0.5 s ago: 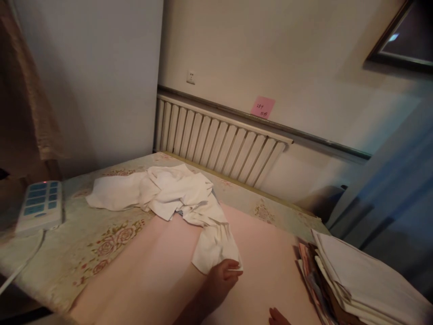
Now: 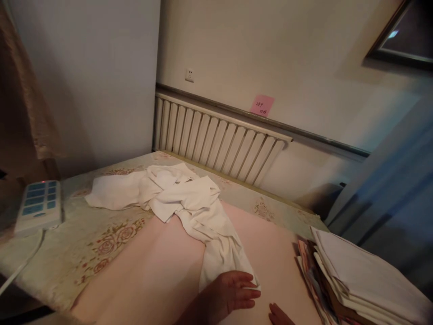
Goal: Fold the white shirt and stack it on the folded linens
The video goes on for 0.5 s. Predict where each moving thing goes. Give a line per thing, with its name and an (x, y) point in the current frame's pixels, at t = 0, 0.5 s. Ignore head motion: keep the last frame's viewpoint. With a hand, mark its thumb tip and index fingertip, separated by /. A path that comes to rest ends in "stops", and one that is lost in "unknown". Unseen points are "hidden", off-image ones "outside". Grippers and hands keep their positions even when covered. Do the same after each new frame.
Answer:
left hand: (247, 290)/(251, 278) (247, 303)/(250, 294)

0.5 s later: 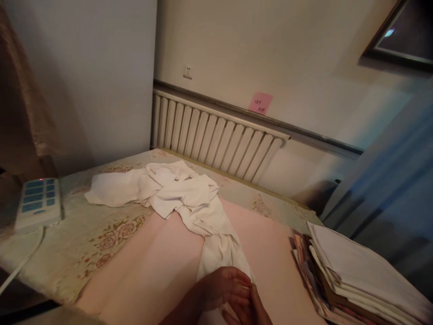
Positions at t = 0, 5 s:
white shirt: (211, 233) (218, 280)
left hand: (246, 292)/(249, 284) (220, 288)/(222, 271)
right hand: (247, 285)/(237, 281) (328, 277)/(318, 255)

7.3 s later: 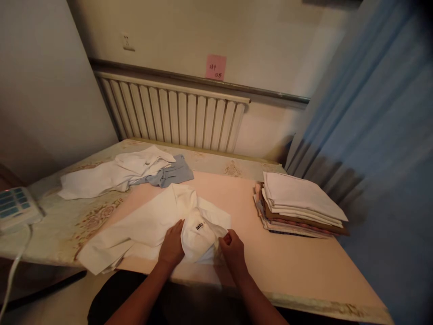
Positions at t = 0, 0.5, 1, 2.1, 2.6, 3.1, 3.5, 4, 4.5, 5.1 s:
white shirt: (162, 226) (162, 227) (161, 226) (163, 226) (178, 231) stops
right hand: (223, 238)/(225, 242) (210, 266)/(203, 250) (207, 270)/(199, 258) (220, 240)/(214, 241) (273, 259)/(269, 249) (275, 264)/(275, 254) (278, 247)/(273, 247) (287, 253)/(284, 245) (262, 230)/(255, 226) (260, 226)/(258, 227)

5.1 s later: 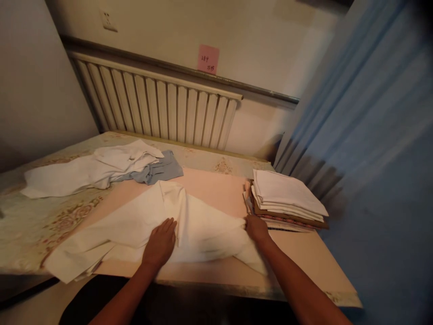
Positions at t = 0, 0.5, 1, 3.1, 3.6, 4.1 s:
white shirt: (164, 232) (164, 231) (166, 231) (183, 236) (179, 238) (177, 237)
left hand: (173, 232)/(177, 222) (173, 232)/(178, 222) (173, 232)/(177, 222) (99, 235)/(90, 227) unknown
right hand: (248, 223)/(246, 224) (256, 232)/(253, 227) (254, 263)/(245, 252) (222, 251)/(220, 240) stops

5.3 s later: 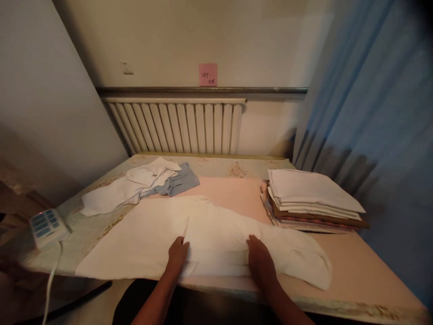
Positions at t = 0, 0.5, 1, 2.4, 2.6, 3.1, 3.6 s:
white shirt: (200, 240) (199, 241) (199, 240) (197, 236) (195, 240) (191, 235) (188, 238)
left hand: (186, 241)/(187, 241) (194, 221)/(193, 225) (198, 201)/(195, 202) (215, 203)/(217, 196) (219, 209)/(216, 200) (220, 215)/(216, 205) (219, 234)/(217, 222)

